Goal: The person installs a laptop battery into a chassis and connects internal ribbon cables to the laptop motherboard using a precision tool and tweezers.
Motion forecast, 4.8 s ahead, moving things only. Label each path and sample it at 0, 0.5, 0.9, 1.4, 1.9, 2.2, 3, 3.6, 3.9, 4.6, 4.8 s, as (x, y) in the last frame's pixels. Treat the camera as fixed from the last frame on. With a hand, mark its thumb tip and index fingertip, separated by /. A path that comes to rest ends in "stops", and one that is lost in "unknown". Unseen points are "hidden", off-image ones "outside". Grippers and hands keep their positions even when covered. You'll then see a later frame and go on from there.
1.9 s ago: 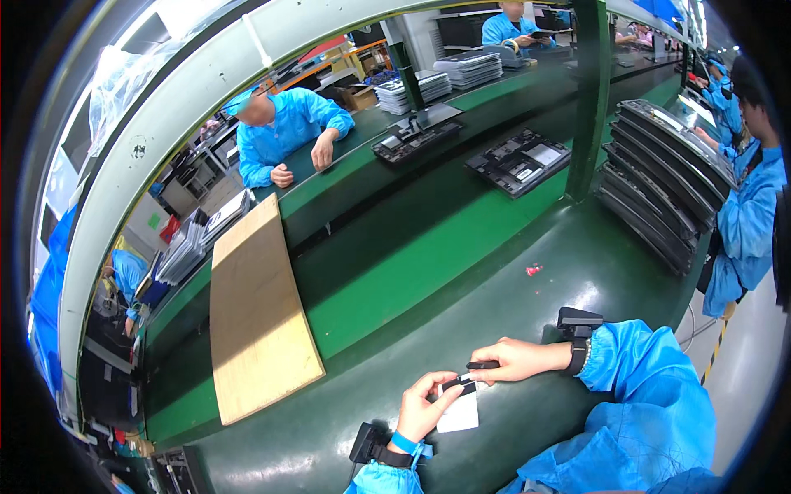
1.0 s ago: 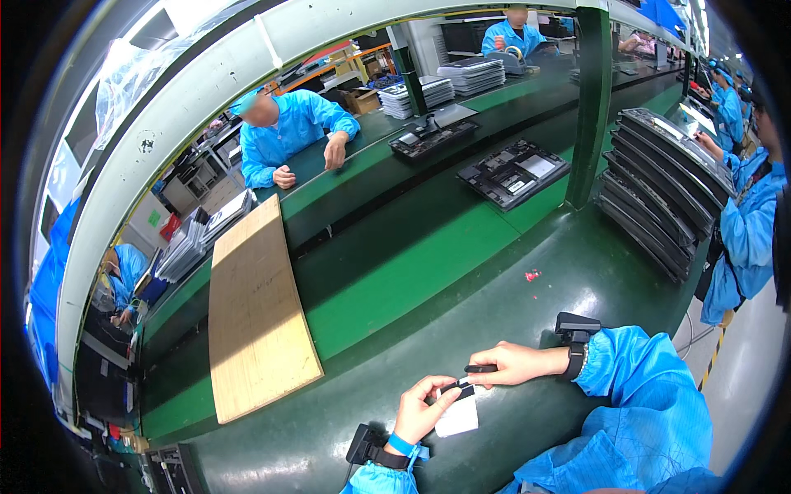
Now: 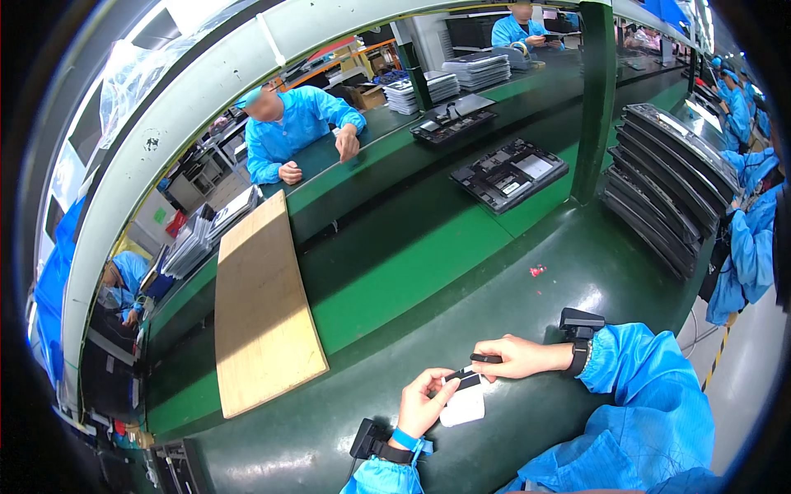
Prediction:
black tweezers: (486, 358) (485, 356) (487, 358) (485, 357) (504, 254) hidden hidden hidden hidden (566, 314) (564, 294)
white backing sheet with black tape strips: (462, 398) (467, 398) (467, 398) (468, 398) (462, 391) (465, 392) (466, 391) (465, 390) (457, 389) (477, 460) (422, 442)
open laptop chassis: (508, 174) (508, 174) (508, 174) (508, 174) (508, 174) (487, 187) (484, 193) (472, 202) (456, 217) (469, 382) (469, 382)
left hand: (456, 383)/(451, 374) (455, 383)/(451, 376) (458, 384)/(453, 374) (456, 383)/(451, 374) (446, 379)/(445, 374) (451, 379)/(449, 374) (450, 378)/(449, 373) (450, 376)/(449, 372) (447, 377)/(446, 372) (464, 439)/(464, 432) (404, 422)/(403, 418)
right hand: (476, 370)/(477, 368) (475, 366)/(476, 366) (476, 365)/(478, 366) (475, 366)/(478, 366) (502, 256)/(504, 254) (539, 175)/(544, 171) (520, 183)/(535, 187) (512, 189)/(525, 188) (505, 202)/(511, 204) (553, 321)/(553, 317) (545, 288)/(542, 306)

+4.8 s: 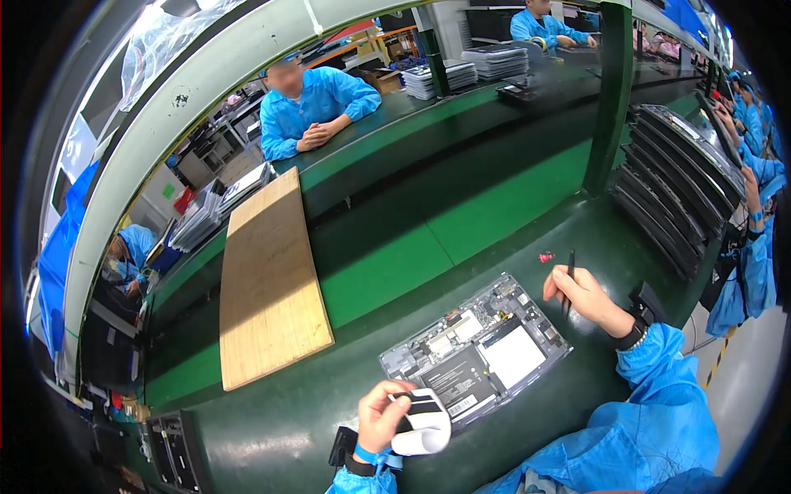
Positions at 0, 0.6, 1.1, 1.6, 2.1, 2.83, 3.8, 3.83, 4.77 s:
black tweezers: (570, 282) (477, 291) (464, 293) (465, 288) (466, 287) (484, 269) (551, 242) (556, 241) (507, 316)
white backing sheet with black tape strips: (423, 421) (399, 403) (400, 400) (401, 397) (403, 397) (400, 400) (388, 401) (388, 400) (447, 380)
left hand: (406, 399)/(405, 396) (379, 387)/(381, 382) (381, 385)/(385, 383) (380, 381)/(383, 378) (383, 382)/(386, 380) (382, 385)/(386, 384) (368, 380)/(373, 376) (368, 379)/(373, 374) (448, 358)/(442, 347)
right hand: (552, 274)/(548, 292) (468, 304)/(464, 299) (456, 303)/(458, 300) (454, 301)/(457, 301) (454, 300)/(457, 301) (470, 278)/(471, 281) (542, 253)/(546, 251) (542, 251)/(547, 249) (497, 323)/(491, 315)

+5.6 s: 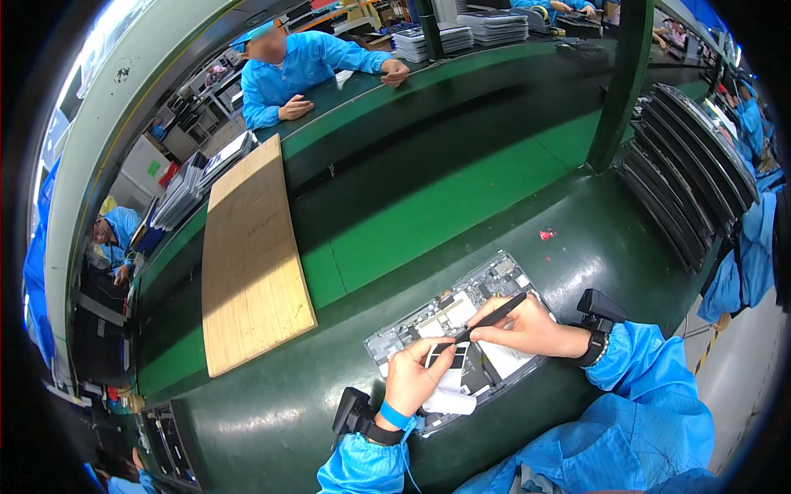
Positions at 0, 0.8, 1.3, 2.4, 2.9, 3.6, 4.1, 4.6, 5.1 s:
black tweezers: (492, 319) (504, 303) (504, 304) (543, 246) (521, 278) (509, 304) (513, 254) (501, 254) (504, 248)
white backing sheet with black tape strips: (449, 377) (443, 389) (453, 393) (472, 363) (468, 363) (473, 366) (480, 377) stops
left hand: (451, 352)/(450, 341) (454, 356)/(453, 349) (461, 355)/(460, 350) (470, 339)/(473, 328) (462, 339)/(463, 331) (465, 342)/(463, 341) (487, 350)/(487, 341) (486, 342)/(482, 334) (490, 337)/(486, 329)
right hand: (478, 336)/(471, 325) (485, 313)/(490, 311) (485, 313)/(490, 307) (524, 250)/(522, 250) (507, 290)/(501, 284) (495, 319)/(489, 313) (505, 265)/(501, 267) (495, 270)/(493, 269) (495, 263)/(492, 260)

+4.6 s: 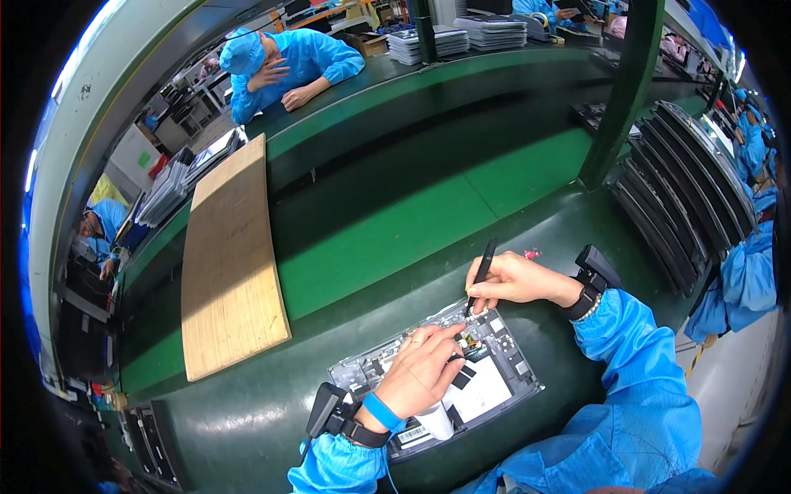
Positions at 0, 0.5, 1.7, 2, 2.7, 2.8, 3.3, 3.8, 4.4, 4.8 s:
black tweezers: (481, 274) (484, 269) (467, 354) (475, 338) (439, 335) (438, 334) (422, 334) (418, 337) (542, 354) (440, 272)
white backing sheet with black tape strips: (445, 400) (446, 400) (432, 407) (393, 422) (391, 420) (388, 417) (384, 428) (386, 428) (390, 461) (303, 457)
open laptop chassis: (439, 377) (439, 377) (439, 377) (439, 377) (439, 377) (439, 377) (439, 377) (439, 377) (424, 381) (335, 348)
left hand: (460, 365)/(457, 356) (465, 359)/(461, 351) (421, 384)/(418, 379) (391, 393)/(390, 390) (387, 382)/(382, 377) (384, 382)/(379, 377) (380, 395)/(375, 388) (384, 393)/(380, 386) (362, 434)/(368, 427) (268, 431)/(271, 412)
right hand: (473, 291)/(471, 290) (473, 285)/(471, 280) (450, 370)/(445, 362) (455, 355)/(455, 348) (414, 347)/(426, 341) (414, 345)/(426, 340) (396, 342)/(411, 341) (397, 344)/(411, 341) (527, 365)/(526, 352) (428, 296)/(428, 305)

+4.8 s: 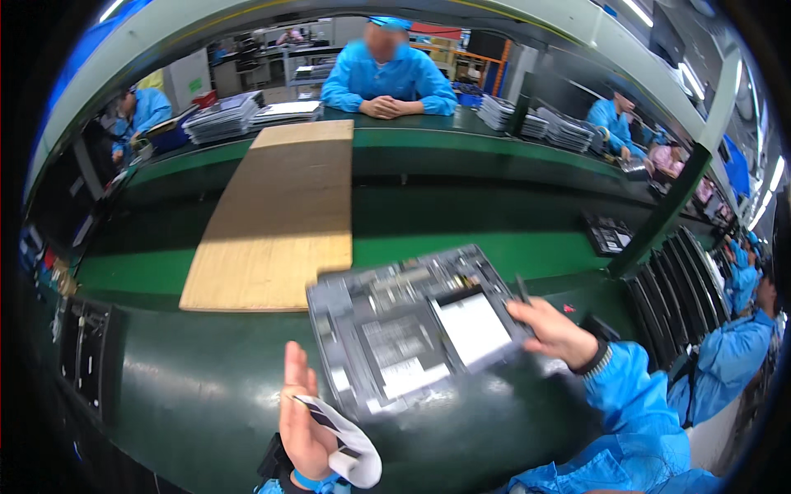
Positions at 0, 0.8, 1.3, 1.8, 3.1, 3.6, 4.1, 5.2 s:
black tweezers: (523, 291) hidden hidden hidden (538, 361) (527, 360) (531, 362) (533, 362)
white backing sheet with black tape strips: (344, 440) (362, 422) (369, 402) (429, 284) (480, 412) (477, 414) (484, 412) (479, 425)
open laptop chassis: (418, 329) (426, 108) stops
open laptop chassis: (608, 233) (603, 234) (601, 235) (497, 231) (483, 381) stops
left hand: (307, 400)/(318, 378) (343, 394)/(341, 378) (355, 375)/(352, 369) (420, 257)/(428, 257) (473, 390)/(474, 381) (474, 391)/(469, 387) (473, 390)/(471, 387) (484, 399)/(481, 393)
right hand: (510, 308)/(498, 317) (579, 238)/(587, 231) (573, 237)/(575, 235) (531, 222)/(533, 219) (528, 365)/(520, 361) (512, 375)/(506, 364) (513, 375)/(509, 366) (510, 366)/(516, 365)

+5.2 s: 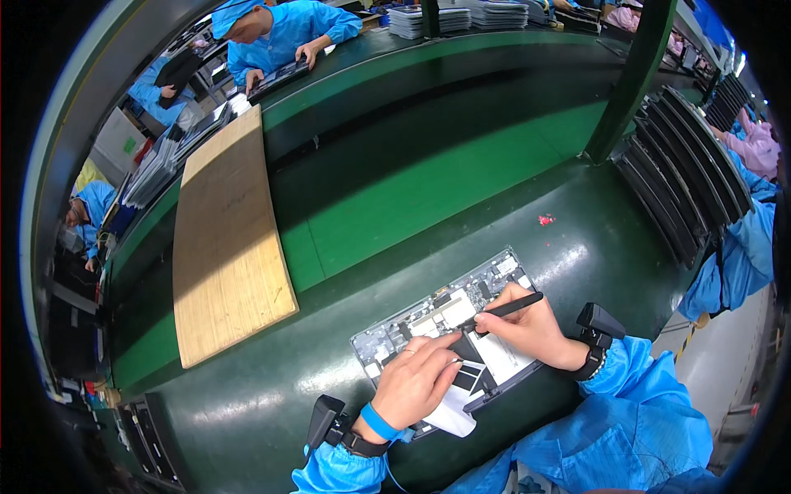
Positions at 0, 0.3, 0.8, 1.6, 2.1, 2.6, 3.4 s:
black tweezers: (508, 308) (506, 310) (526, 314) (540, 243) (513, 234) (510, 231) (506, 301)
white backing sheet with black tape strips: (457, 396) (458, 396) (471, 381) (473, 401) (477, 367) (477, 365) (473, 375)
left hand: (456, 365)/(451, 361) (457, 367)/(454, 359) (462, 365)/(458, 361) (471, 364)/(470, 363) (489, 328)/(482, 321) (492, 320)/(483, 312) (460, 353)/(449, 356)
right hand: (480, 320)/(489, 315) (480, 319)/(490, 315) (506, 327)/(501, 315) (526, 255)/(522, 254) (503, 252)/(501, 250) (499, 249)/(499, 245) (486, 323)/(480, 314)

